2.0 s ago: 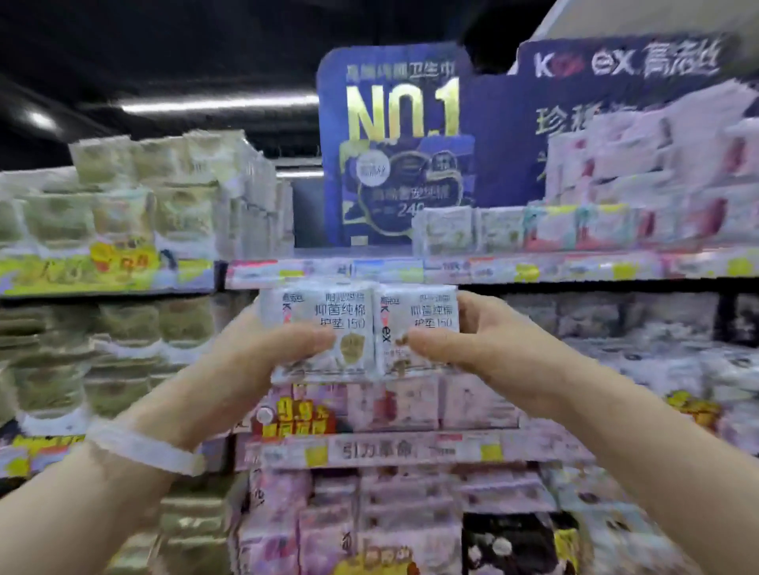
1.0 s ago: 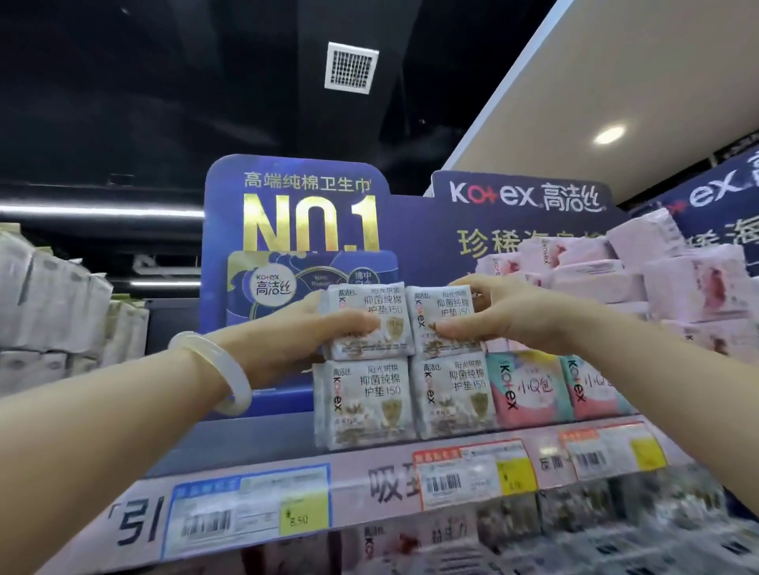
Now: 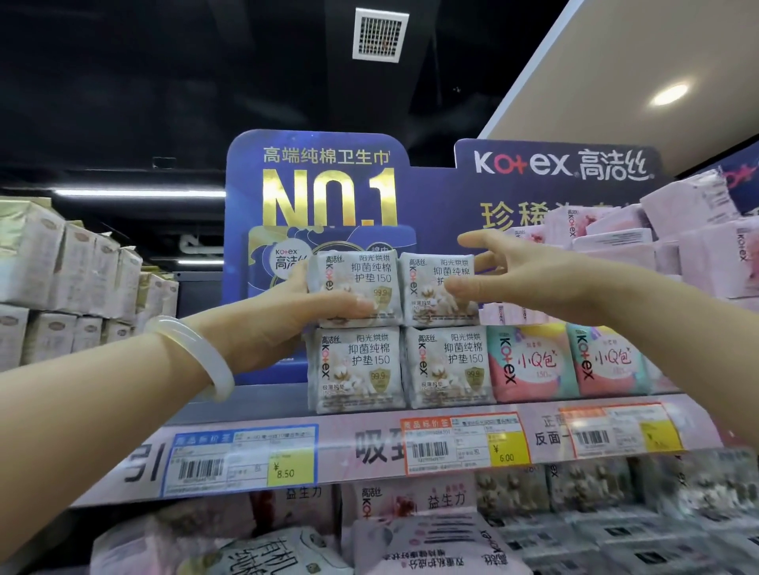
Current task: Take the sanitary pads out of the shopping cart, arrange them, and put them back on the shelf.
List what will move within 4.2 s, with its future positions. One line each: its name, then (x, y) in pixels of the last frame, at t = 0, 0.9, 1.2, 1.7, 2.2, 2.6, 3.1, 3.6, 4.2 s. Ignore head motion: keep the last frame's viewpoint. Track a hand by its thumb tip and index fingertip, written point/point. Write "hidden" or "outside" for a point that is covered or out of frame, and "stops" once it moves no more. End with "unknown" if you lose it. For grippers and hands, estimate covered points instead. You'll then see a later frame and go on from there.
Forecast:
left hand: (376, 319)/(379, 280) outside unknown
right hand: (444, 287)/(446, 238) outside unknown

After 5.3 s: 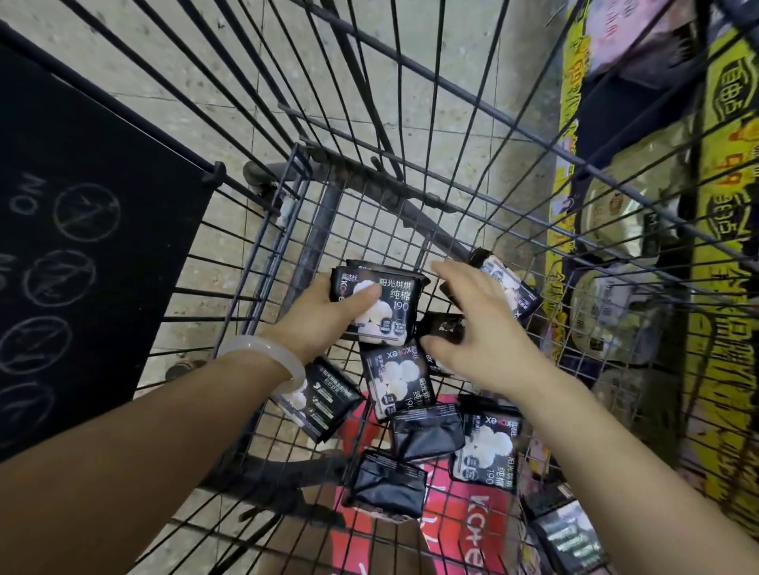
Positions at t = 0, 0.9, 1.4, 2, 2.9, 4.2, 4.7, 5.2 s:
black Kotex pad pack: (444, 334) (462, 268) (378, 295) (382, 285) hidden hidden hidden hidden
black Kotex pad pack: (508, 285) (492, 287) (485, 288) (492, 292) stops
left hand: (379, 286)/(366, 283) (333, 211)/(372, 242) (391, 263)/(385, 268) (408, 309)/(408, 289) unknown
right hand: (421, 333)/(430, 260) (468, 302)/(476, 271) (470, 322)/(505, 268) (390, 315)/(388, 286) unknown

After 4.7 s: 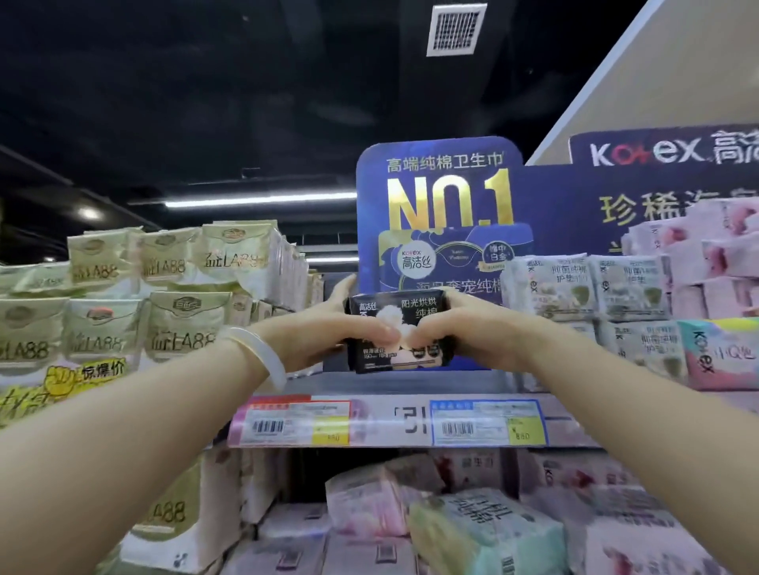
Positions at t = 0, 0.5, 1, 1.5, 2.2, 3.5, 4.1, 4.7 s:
black Kotex pad pack: (400, 331) (406, 349) (469, 351) (469, 352) hidden hidden hidden hidden
left hand: (400, 348)/(370, 274) (404, 378)/(408, 339) (471, 379)/(461, 346) (423, 364)/(408, 291) unknown
right hand: (404, 351)/(390, 330) (403, 364)/(420, 288) (435, 310)/(431, 246) (416, 307)/(401, 247) outside unknown

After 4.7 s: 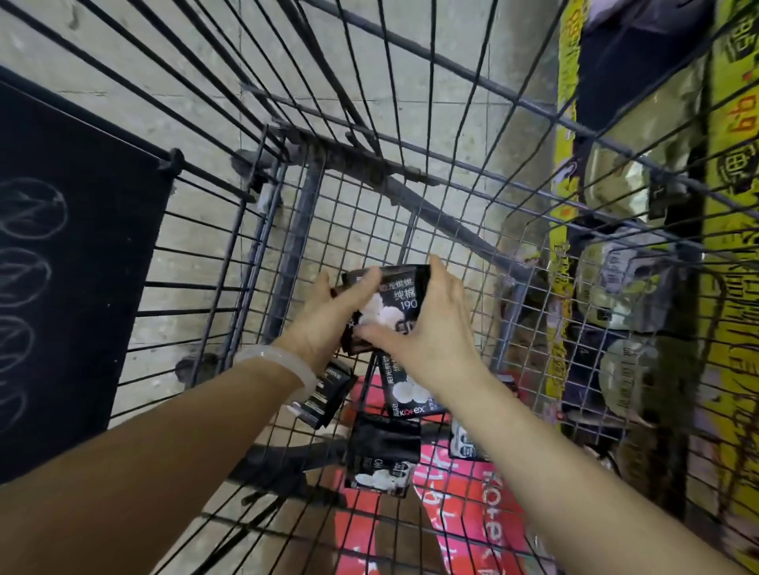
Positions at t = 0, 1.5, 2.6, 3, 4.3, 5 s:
black Kotex pad pack: (409, 389) (423, 405) (354, 313) (450, 331) hidden hidden
left hand: (374, 259)/(351, 263) (367, 265)/(350, 278) (383, 297)/(391, 296) (445, 365)/(441, 276) unknown
right hand: (356, 325)/(422, 251) (410, 406)/(430, 333) (380, 331)/(383, 299) (439, 363)/(420, 316) unknown

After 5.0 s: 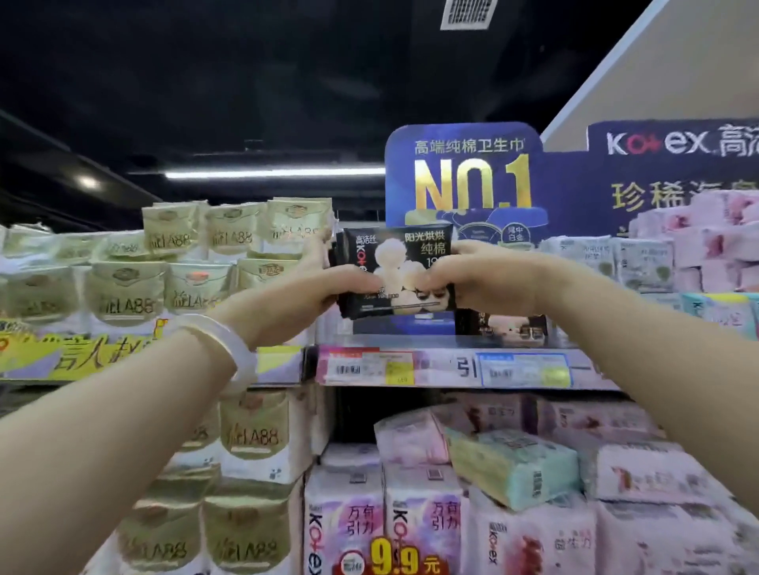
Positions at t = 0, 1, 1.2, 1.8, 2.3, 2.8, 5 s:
black Kotex pad pack: (397, 270) (416, 311) (417, 314) (428, 315) (431, 313) (432, 314) (460, 304)
gold LA88 pad pack: (270, 279) (270, 279) (270, 279) (270, 279) (264, 292) (257, 292) (303, 304)
left hand: (380, 293)/(356, 245) (412, 326)/(400, 270) (414, 328)/(394, 265) (423, 340)/(410, 280) (443, 334)/(429, 303) (426, 339)/(427, 323) (362, 360)/(331, 327)
right hand: (414, 294)/(407, 286) (433, 331)/(437, 309) (409, 277)/(428, 285) (427, 326)/(418, 315) (433, 323)/(403, 283) (351, 273)/(347, 237) (286, 265)/(271, 300)

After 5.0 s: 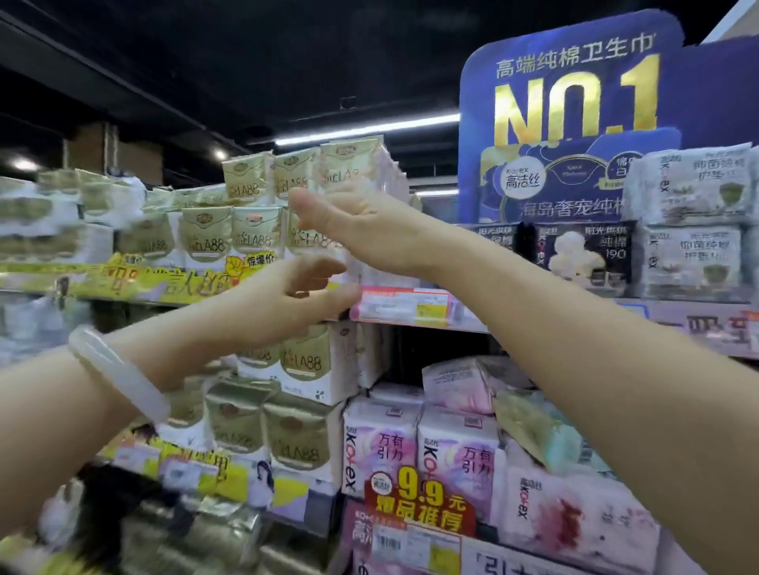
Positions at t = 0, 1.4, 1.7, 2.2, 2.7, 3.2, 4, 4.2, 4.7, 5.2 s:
right hand: (286, 195)/(290, 235) outside unknown

